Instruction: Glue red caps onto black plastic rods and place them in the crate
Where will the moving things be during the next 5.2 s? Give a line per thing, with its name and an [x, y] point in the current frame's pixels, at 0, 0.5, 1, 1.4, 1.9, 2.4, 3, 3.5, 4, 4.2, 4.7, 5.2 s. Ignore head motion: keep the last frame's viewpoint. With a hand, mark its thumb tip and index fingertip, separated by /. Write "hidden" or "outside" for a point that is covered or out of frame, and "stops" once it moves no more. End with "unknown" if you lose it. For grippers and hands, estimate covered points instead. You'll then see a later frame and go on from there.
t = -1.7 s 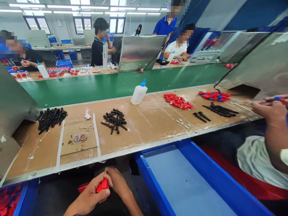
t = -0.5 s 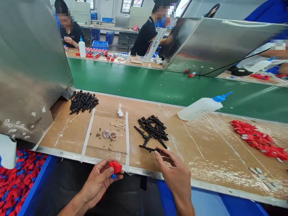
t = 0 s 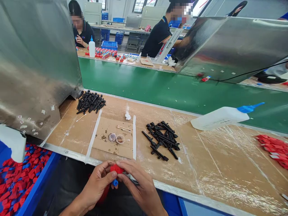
red and blue plastic cap: [116, 173] [112, 157] [104, 154] [101, 151] [108, 155] [103, 153] [102, 156] [91, 157] [96, 159] [91, 151] [83, 128] [83, 127]
wooden cotton swab: [125, 140] [126, 139] [121, 137] [120, 135] [127, 139] [126, 138] [126, 139] [125, 139] [126, 139] [125, 139] stops
left hand: [116, 171]/[120, 167] [115, 161]/[117, 155] [106, 156]/[110, 151] [101, 152]/[106, 150] [113, 158]/[111, 158] [107, 155]/[108, 153] [105, 159]/[107, 160] [90, 160]/[93, 161] [95, 165]/[99, 164] [93, 154]/[94, 151] [83, 128]/[79, 129] [77, 118]/[77, 119]
right hand: [121, 177]/[116, 166] [131, 143]/[131, 138] [124, 138]/[122, 137] [123, 138]/[123, 135] [131, 140]/[129, 139] [130, 140]/[128, 137] [130, 141]/[128, 138] [128, 141]/[127, 137] [128, 141]/[127, 137] [127, 140]/[126, 137] [128, 138]/[127, 135] [151, 151]/[151, 145]

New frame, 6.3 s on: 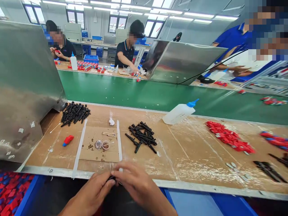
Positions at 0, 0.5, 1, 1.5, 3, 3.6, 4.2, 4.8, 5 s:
wooden cotton swab: [110, 143] [110, 143] [109, 145] [111, 143] [106, 153] [106, 155] [113, 145] [110, 145] [110, 145]
black plastic rod: [112, 179] [92, 169] [92, 158] [94, 153] [93, 152] [93, 153] [92, 154] [97, 159] [95, 167]
pile of black plastic rods: [142, 136] [137, 140] [141, 141] [141, 141] [141, 141] [141, 141] [141, 141] [142, 140] [144, 139]
left hand: [114, 182]/[120, 182] [96, 164]/[101, 170] [96, 158]/[98, 166] [98, 155]/[100, 163] [98, 155]/[101, 162] [98, 155]/[101, 163] [98, 155]/[101, 162] [98, 157]/[100, 165] [96, 161]/[100, 170]
right hand: [125, 173]/[117, 165] [129, 137]/[128, 130] [110, 144]/[109, 142] [114, 143]/[112, 142] [108, 154]/[105, 149] [108, 155]/[105, 152] [114, 146]/[114, 142] [126, 142]/[123, 134] [125, 138]/[126, 128]

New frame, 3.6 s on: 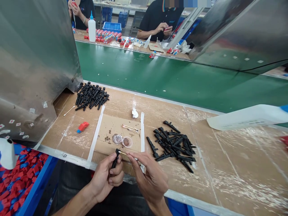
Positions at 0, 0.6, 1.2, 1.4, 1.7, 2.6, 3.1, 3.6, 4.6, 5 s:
red and blue plastic cap: [83, 127] [83, 127] [83, 127] [83, 127] [83, 127] [80, 128] [105, 167] [112, 174] [109, 182] [108, 183]
wooden cotton swab: [127, 155] [135, 143] [130, 141] stops
black plastic rod: [116, 159] [114, 158] [115, 161] [113, 166] [108, 171] [59, 173] [78, 169] [82, 174] [85, 185] [95, 192]
pile of black plastic rods: [173, 145] [173, 145] [174, 142] [176, 141] [179, 143] [190, 151] stops
left hand: [115, 152]/[119, 162] [116, 152]/[119, 162] [117, 156]/[118, 165] [114, 160]/[117, 170] [108, 164]/[112, 174] [61, 165]/[66, 174] [79, 162]/[85, 171] [82, 167]/[90, 177] [86, 179]/[92, 185] [98, 187]/[103, 184]
right hand: [130, 157]/[129, 155] [139, 146]/[139, 141] [153, 142]/[150, 131] [151, 136]/[155, 123] [162, 134]/[162, 124] [76, 134]/[74, 132] [101, 176]/[102, 161] [111, 189]/[112, 171] [111, 194]/[112, 171] [103, 196]/[107, 175]

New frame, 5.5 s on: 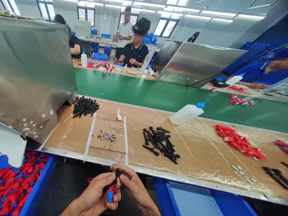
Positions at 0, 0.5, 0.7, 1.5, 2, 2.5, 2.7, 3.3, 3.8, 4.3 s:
red and blue plastic cap: [111, 193] [107, 172] [106, 169] [104, 159] [100, 158] [102, 159] [102, 157] [107, 163] [119, 168] [122, 171]
black plastic rod: [117, 176] [123, 168] [123, 166] [118, 169] [115, 169] [106, 170] [105, 169] [101, 176] [111, 174] [115, 176]
left hand: [115, 172]/[118, 185] [107, 170]/[108, 166] [108, 173]/[107, 162] [104, 158]/[104, 154] [101, 157]/[102, 164] [100, 156]/[101, 165] [100, 153]/[102, 161] [106, 155]/[108, 144] [113, 177]/[116, 160] [116, 179]/[117, 161]
right hand: [119, 176]/[113, 170] [130, 164]/[126, 160] [128, 162]/[125, 157] [121, 164]/[119, 162] [118, 163]/[117, 162] [108, 167]/[108, 165] [107, 166]/[108, 164] [104, 173]/[109, 159] [115, 179]/[117, 160] [118, 184]/[120, 160]

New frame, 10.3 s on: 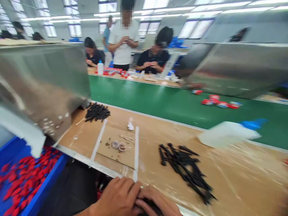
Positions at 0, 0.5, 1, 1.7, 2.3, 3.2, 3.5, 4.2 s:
wooden cotton swab: [126, 148] [126, 148] [126, 148] [127, 145] [132, 147] [128, 156] stops
black plastic rod: [146, 207] [120, 186] [123, 184] [112, 164] [116, 157] stops
left hand: [142, 210]/[141, 186] [118, 194]/[121, 186] [126, 185]/[127, 189] [112, 160]/[118, 168] [117, 153]/[118, 160] stops
right hand: [140, 203]/[137, 198] [182, 144]/[185, 137] [163, 153]/[163, 144] [123, 143]/[122, 143] [135, 148]/[134, 145] [132, 156]/[131, 152] [129, 156]/[129, 152] [129, 157]/[129, 152]

